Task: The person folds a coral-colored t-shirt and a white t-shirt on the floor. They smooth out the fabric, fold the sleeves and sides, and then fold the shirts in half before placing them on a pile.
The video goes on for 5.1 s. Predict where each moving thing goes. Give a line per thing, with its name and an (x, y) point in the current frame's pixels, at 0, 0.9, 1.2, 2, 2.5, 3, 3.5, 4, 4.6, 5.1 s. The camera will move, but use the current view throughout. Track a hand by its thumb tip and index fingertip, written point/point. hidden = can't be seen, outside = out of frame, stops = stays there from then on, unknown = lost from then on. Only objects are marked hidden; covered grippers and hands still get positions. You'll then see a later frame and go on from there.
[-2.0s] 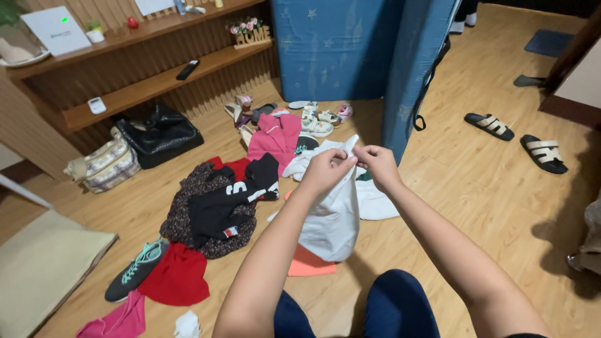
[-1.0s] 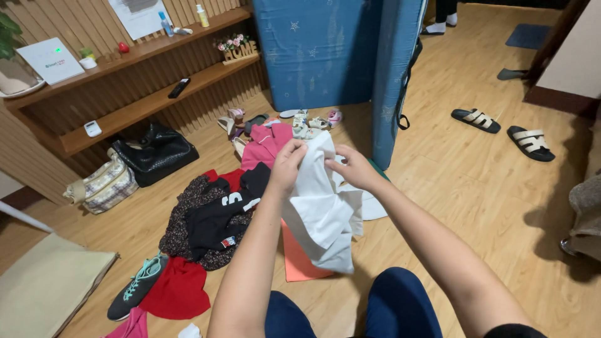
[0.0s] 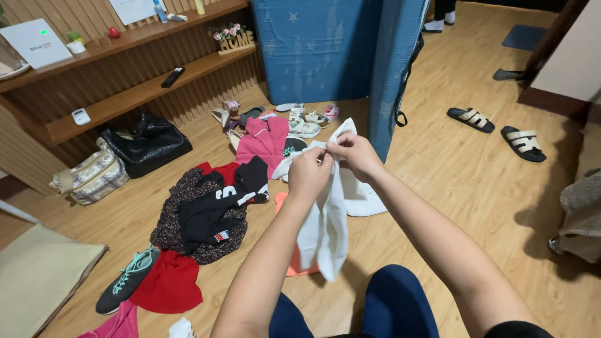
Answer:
white fabric garment: (326, 208) (328, 194) (322, 190) (303, 143) (304, 151) (298, 122) (290, 119) (308, 153) (310, 154) (329, 124)
left hand: (328, 157)/(327, 158) (313, 144)/(313, 142) (320, 135)/(321, 135) (283, 191)/(276, 178) (229, 170)/(220, 171) (193, 98)/(189, 86) (181, 85)/(187, 74) (273, 116)/(281, 106) (300, 125)/(300, 118) (246, 153)/(253, 147)
right hand: (325, 145)/(332, 146) (335, 129)/(338, 133) (321, 122)/(336, 108) (345, 63)/(350, 63) (380, 67)/(383, 55) (410, 57)/(405, 55) (404, 56)/(408, 51) (337, 111)/(336, 99) (308, 106)/(309, 103) (382, 8)/(389, 13)

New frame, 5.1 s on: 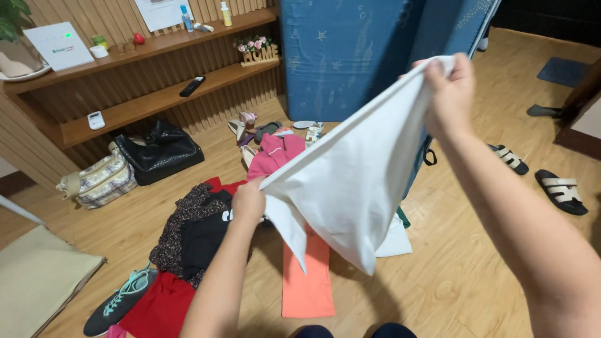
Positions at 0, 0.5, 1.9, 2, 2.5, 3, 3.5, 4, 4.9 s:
white fabric garment: (355, 174) (326, 218) (320, 218) (317, 219) (330, 225) (328, 227) (333, 207) (332, 197) (327, 165)
left hand: (260, 189)/(267, 181) (284, 172)/(295, 165) (314, 161)/(312, 147) (313, 161)/(310, 141) (327, 154)/(331, 148) (326, 171)/(322, 150) (282, 210)/(274, 203) (282, 182)/(275, 185) (263, 156)/(264, 164)
right hand: (432, 59)/(439, 65) (353, 145)/(342, 140) (343, 171)/(320, 161) (337, 168)/(318, 158) (329, 169)/(330, 161) (338, 166)/(339, 156) (365, 152)/(368, 146) (370, 143)/(372, 140) (377, 113)/(376, 114)

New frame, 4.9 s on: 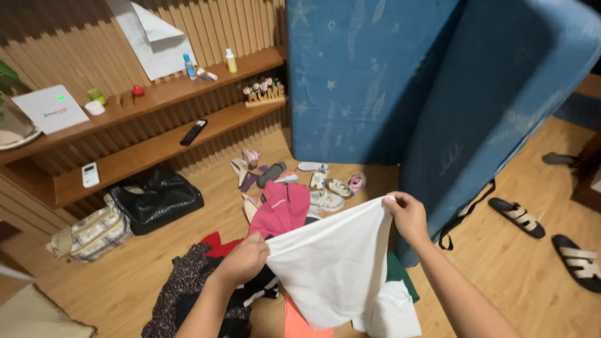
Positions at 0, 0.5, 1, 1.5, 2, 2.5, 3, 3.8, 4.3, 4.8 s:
white fabric garment: (333, 261) (307, 234) (313, 249) (338, 276) (303, 316) outside (301, 312) (331, 293) (327, 303) (315, 312)
left hand: (265, 251)/(266, 257) (240, 222)/(238, 219) (240, 225)/(238, 228) (248, 242)/(251, 236) (300, 259)/(302, 246) (257, 295)/(258, 282) (246, 291)/(253, 280) (250, 262)/(248, 251) (298, 268)/(305, 253) (296, 274)/(305, 259)
right hand: (387, 201)/(386, 200) (401, 191)/(401, 189) (408, 202)/(418, 202) (424, 203)/(436, 205) (302, 279)/(296, 228) (284, 266)/(285, 262) (325, 247)/(328, 243) (410, 225)/(397, 215) (357, 283)/(353, 269) (352, 275)/(347, 267)

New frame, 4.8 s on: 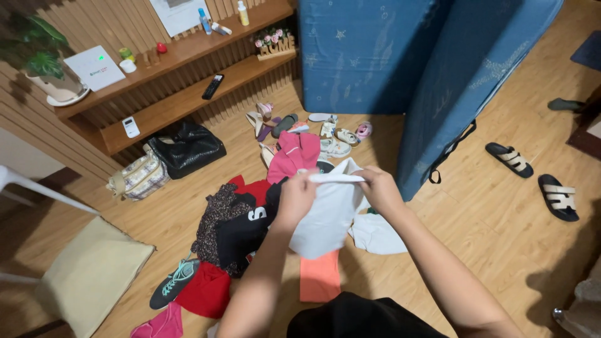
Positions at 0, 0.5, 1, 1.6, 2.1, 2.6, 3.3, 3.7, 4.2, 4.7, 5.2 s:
white fabric garment: (327, 208) (366, 193) (335, 175) (345, 177) (314, 200) (342, 195) (356, 181) (372, 185) (349, 180) (336, 185) (336, 184)
left hand: (312, 181)/(319, 171) (315, 199)/(312, 199) (292, 154)/(293, 157) (312, 151)/(302, 140) (327, 156)/(330, 149) (320, 194)/(311, 189) (312, 177)/(311, 165) (335, 154)/(323, 147) (310, 144)/(303, 146) (302, 169)/(297, 146) (300, 168)/(300, 160)
right hand: (356, 182)/(352, 177) (378, 164)/(370, 163) (388, 160)/(386, 155) (403, 139)/(406, 120) (325, 168)/(330, 130) (337, 136)/(336, 134) (382, 119)/(377, 120) (412, 114)/(401, 118) (411, 154)/(380, 161) (376, 170)/(387, 152) (370, 177)/(377, 178)

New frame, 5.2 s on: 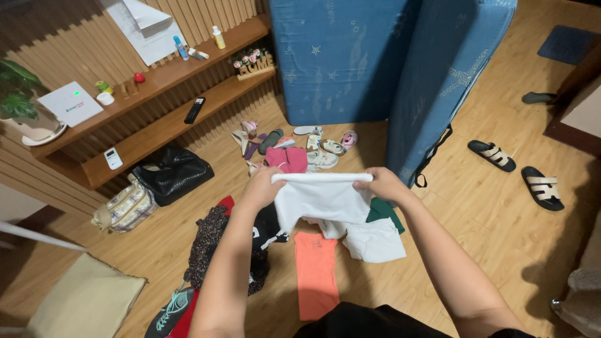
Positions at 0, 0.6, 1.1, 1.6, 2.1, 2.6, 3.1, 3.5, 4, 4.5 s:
white fabric garment: (321, 197) (317, 196) (322, 201) (314, 192) (326, 188) (309, 202) (317, 220) (318, 249) (319, 258) (321, 273)
left hand: (285, 184)/(284, 175) (269, 166)/(263, 162) (290, 218)/(284, 208) (294, 203)/(274, 192) (296, 225)/(268, 216) (301, 201)/(295, 197) (302, 240)/(296, 229) (314, 258)/(293, 236) (312, 267)/(290, 245) (308, 292)/(308, 276)
right hand: (354, 188)/(361, 187) (350, 194)/(352, 190) (353, 197)/(356, 171) (371, 180)/(358, 198) (342, 175)/(337, 175) (329, 178)/(331, 162) (333, 204)/(340, 193) (332, 241)/(338, 223) (328, 276)/(333, 248) (344, 287)/(338, 275)

